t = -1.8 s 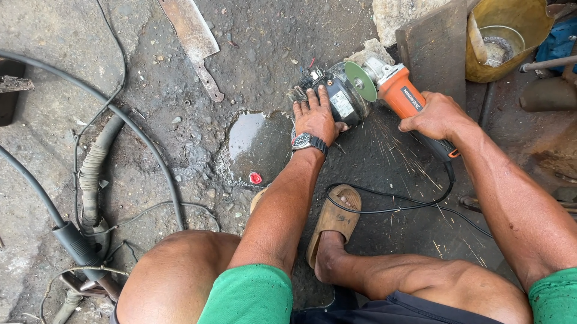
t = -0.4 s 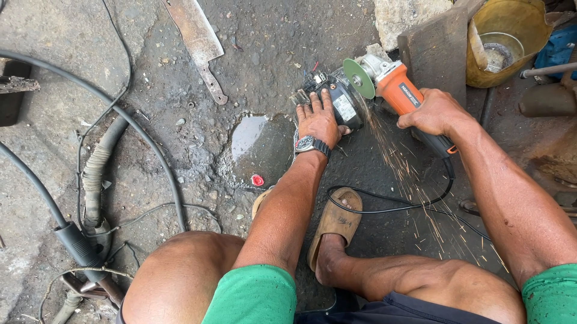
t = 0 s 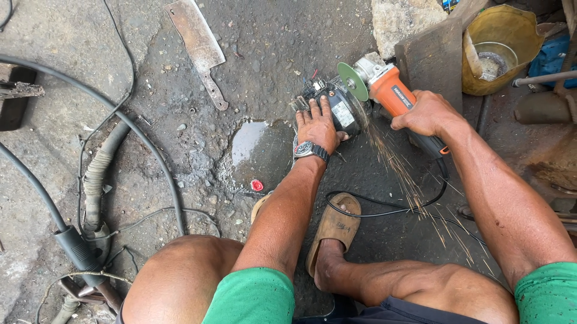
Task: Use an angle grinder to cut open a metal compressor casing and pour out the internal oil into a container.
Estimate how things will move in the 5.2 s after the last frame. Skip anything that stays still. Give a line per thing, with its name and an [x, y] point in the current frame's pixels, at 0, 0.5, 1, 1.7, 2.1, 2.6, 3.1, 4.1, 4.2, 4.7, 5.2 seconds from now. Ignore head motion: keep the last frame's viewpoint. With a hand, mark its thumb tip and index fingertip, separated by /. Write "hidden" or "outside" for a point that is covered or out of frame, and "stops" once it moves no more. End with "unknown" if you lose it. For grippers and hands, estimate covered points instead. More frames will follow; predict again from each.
orange angle grinder with green disc: [395, 95] [398, 100] [393, 95] [392, 92] [391, 91] [393, 95] [389, 91] [388, 90] [386, 88] [388, 90] [384, 87]
right hand: [395, 127]/[408, 108] [399, 132]/[410, 113] [394, 128]/[406, 107] [393, 124]/[404, 105] [393, 123]/[403, 104] [397, 127]/[407, 108] [393, 123]/[402, 104] [392, 122]/[401, 103] [389, 120]/[399, 101] [393, 122]/[402, 104] [389, 120]/[398, 102]

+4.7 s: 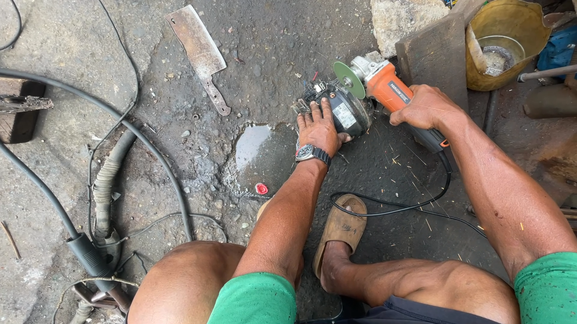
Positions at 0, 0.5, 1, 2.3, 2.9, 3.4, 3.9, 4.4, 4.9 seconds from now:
orange angle grinder with green disc: [390, 90] [386, 86] [383, 84] [414, 110] [452, 130] [455, 169] [435, 221] [435, 210] [444, 225]
left hand: [350, 140]/[324, 101] [350, 140]/[323, 101] [349, 140]/[323, 101] [387, 157]/[370, 129] [446, 212]/[418, 174] [429, 248]/[423, 228] [312, 156]/[313, 126] [314, 137]/[301, 103] [296, 125]/[280, 94]
right hand: [396, 122]/[405, 104] [392, 120]/[401, 101] [388, 117]/[399, 98] [404, 140]/[412, 127] [416, 142]/[421, 132] [427, 184]/[428, 168] [414, 231]/[410, 227] [421, 217]/[410, 215] [429, 230]/[418, 232]

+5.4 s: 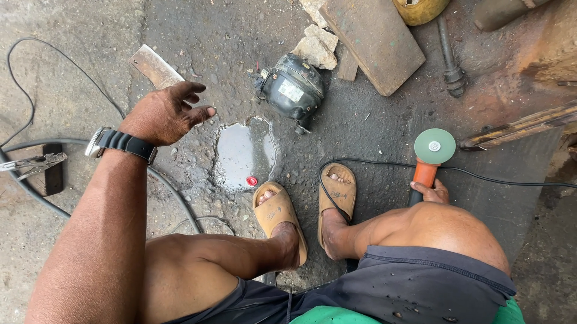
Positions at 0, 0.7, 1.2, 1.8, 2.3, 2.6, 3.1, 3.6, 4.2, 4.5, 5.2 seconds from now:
black metal compressor: [293, 87] [293, 87] [295, 90] [296, 90] [302, 91] [293, 94] [257, 98] [256, 95] [251, 90] [252, 99] [366, 99]
yellow plastic container: [420, 9] [420, 9] outside outside [379, 61] [341, 45] [322, 101] [321, 110] stops
left hand: [216, 111]/[201, 92] [226, 116]/[220, 95] [272, 98]/[255, 84] [258, 84]/[244, 90] [269, 104]/[277, 102] [260, 101]/[264, 106] [231, 106]/[231, 107] [219, 104]/[220, 106] [223, 105]/[215, 110] [217, 93]/[215, 105] [299, 143]/[320, 143]
right hand: [407, 183]/[425, 180] [423, 193]/[436, 197] [416, 36]/outside [446, 22]/[450, 18] [407, 98]/[408, 94] [367, 83]/[366, 80] [337, 133]/[336, 135] [296, 165]/[294, 148] [265, 114]/[270, 119] [264, 95]/[271, 97] [371, 81]/[392, 68]

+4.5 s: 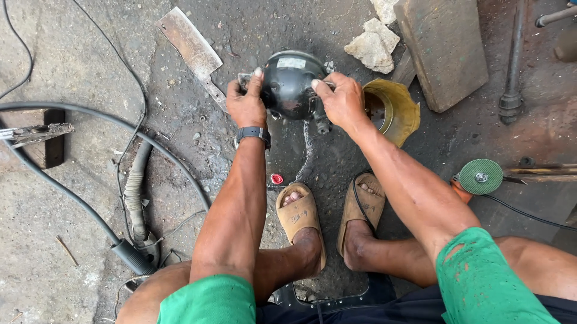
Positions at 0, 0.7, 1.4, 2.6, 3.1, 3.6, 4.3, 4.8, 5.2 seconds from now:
black metal compressor: [294, 85] [444, 130] [399, 139] [390, 115] [401, 131] [407, 125] [392, 120] [454, 152] [511, 218]
left hand: [258, 73]/[252, 85] [367, 155]/[385, 157] [363, 169]/[383, 163] [355, 155]/[373, 160] [388, 87]/[313, 77] [394, 71]/[328, 76] [384, 88]/[358, 83] [427, 117]/[393, 101] [434, 169]/[398, 177]
right hand: [315, 85]/[319, 87] [472, 102]/[505, 93] [368, 105]/[370, 104] [394, 154]/[414, 139] [395, 158]/[408, 146] [409, 159]/[394, 171] [400, 157]/[371, 154] [465, 196]/[432, 178] outside/[540, 181]

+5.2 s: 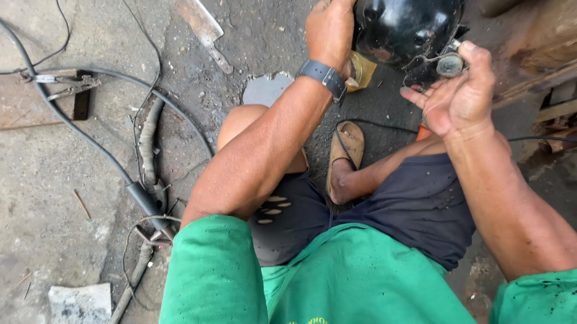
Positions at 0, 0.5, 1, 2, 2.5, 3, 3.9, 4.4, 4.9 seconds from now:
black metal compressor: [408, 25] [387, 36] [384, 39] [391, 32] stops
left hand: outside/[341, 14] [333, 7]/[330, 24] [332, 10]/[327, 23] [341, 11]/[332, 23] [341, 11]/[331, 22] [339, 9]/[336, 19] [347, 12]/[336, 26] stops
right hand: [463, 49]/[443, 39] [441, 56]/[446, 50] [441, 55]/[438, 40] [444, 53]/[442, 40] [444, 53]/[446, 38] [446, 53]/[446, 40] [450, 55]/[430, 49] [445, 53]/[435, 44] [448, 52]/[435, 41]

